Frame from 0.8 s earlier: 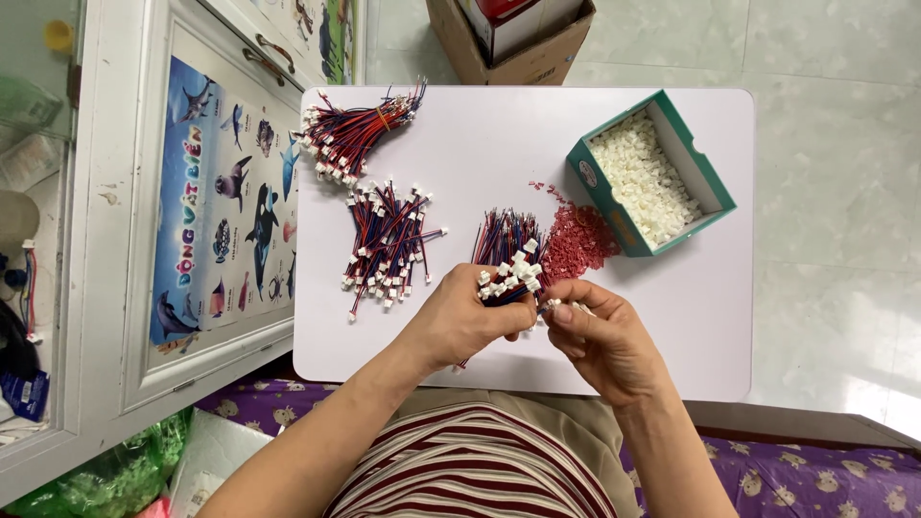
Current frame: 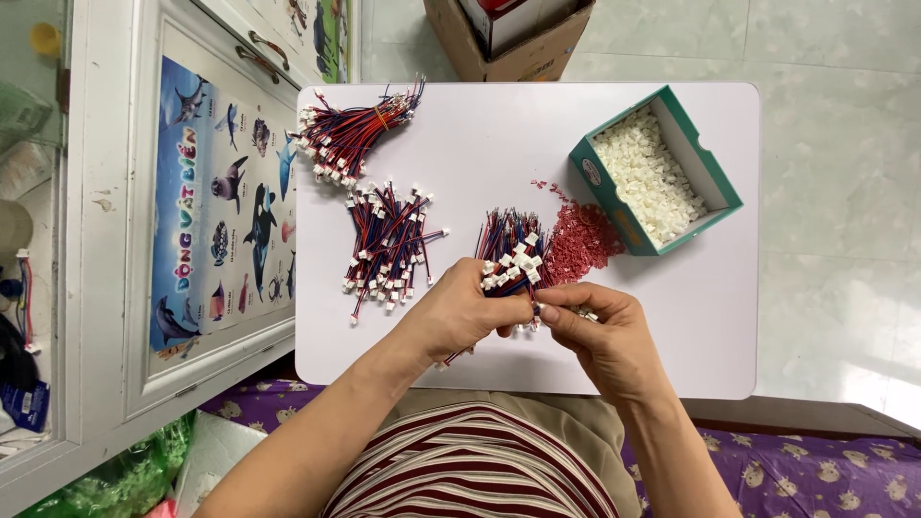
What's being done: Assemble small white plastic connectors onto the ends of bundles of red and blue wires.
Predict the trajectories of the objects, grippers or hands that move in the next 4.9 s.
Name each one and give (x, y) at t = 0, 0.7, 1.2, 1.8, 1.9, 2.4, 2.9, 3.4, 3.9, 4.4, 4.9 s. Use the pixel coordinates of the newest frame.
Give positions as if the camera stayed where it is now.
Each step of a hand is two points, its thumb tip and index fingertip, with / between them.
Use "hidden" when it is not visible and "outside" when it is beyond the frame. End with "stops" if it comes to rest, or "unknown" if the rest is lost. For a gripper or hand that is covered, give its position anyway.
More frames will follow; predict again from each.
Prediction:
bunch of red and blue wires with white connectors: (511, 272) (476, 270) (472, 269) (492, 270) (498, 275) (380, 227) (379, 230) hidden hidden hidden hidden
single red and blue wire lead: (482, 335) (481, 323) (470, 315) (514, 290) hidden hidden hidden hidden hidden hidden hidden
small white plastic connector: (538, 308) (534, 299) (523, 287) (528, 289) (526, 289) hidden hidden hidden hidden hidden hidden
small white plastic connector: hidden hidden hidden hidden hidden hidden (537, 325) (538, 340) (534, 338) (549, 313) (525, 305)
single red and blue wire lead: hidden hidden hidden hidden hidden hidden hidden (427, 236) (427, 236) (443, 226) (493, 240)
left hand: (531, 309)/(520, 317) (498, 294)/(499, 298) (493, 283)/(486, 287) (511, 288)/(501, 292) (516, 290)/(508, 286) (399, 242)/(397, 249) (403, 242)/(367, 207) (391, 218)/(373, 198) (451, 241)/(446, 237) (478, 258)/(471, 259) (514, 297)/(516, 299)
right hand: (550, 313)/(545, 298) (542, 304)/(537, 291) (531, 289)/(525, 278) (542, 293)/(536, 280) (540, 295)/(534, 282) (572, 277)/(554, 287) (534, 325)/(543, 326) (549, 334)/(544, 345) (543, 330)/(539, 342) (554, 311)/(546, 318) (529, 309)/(523, 309)

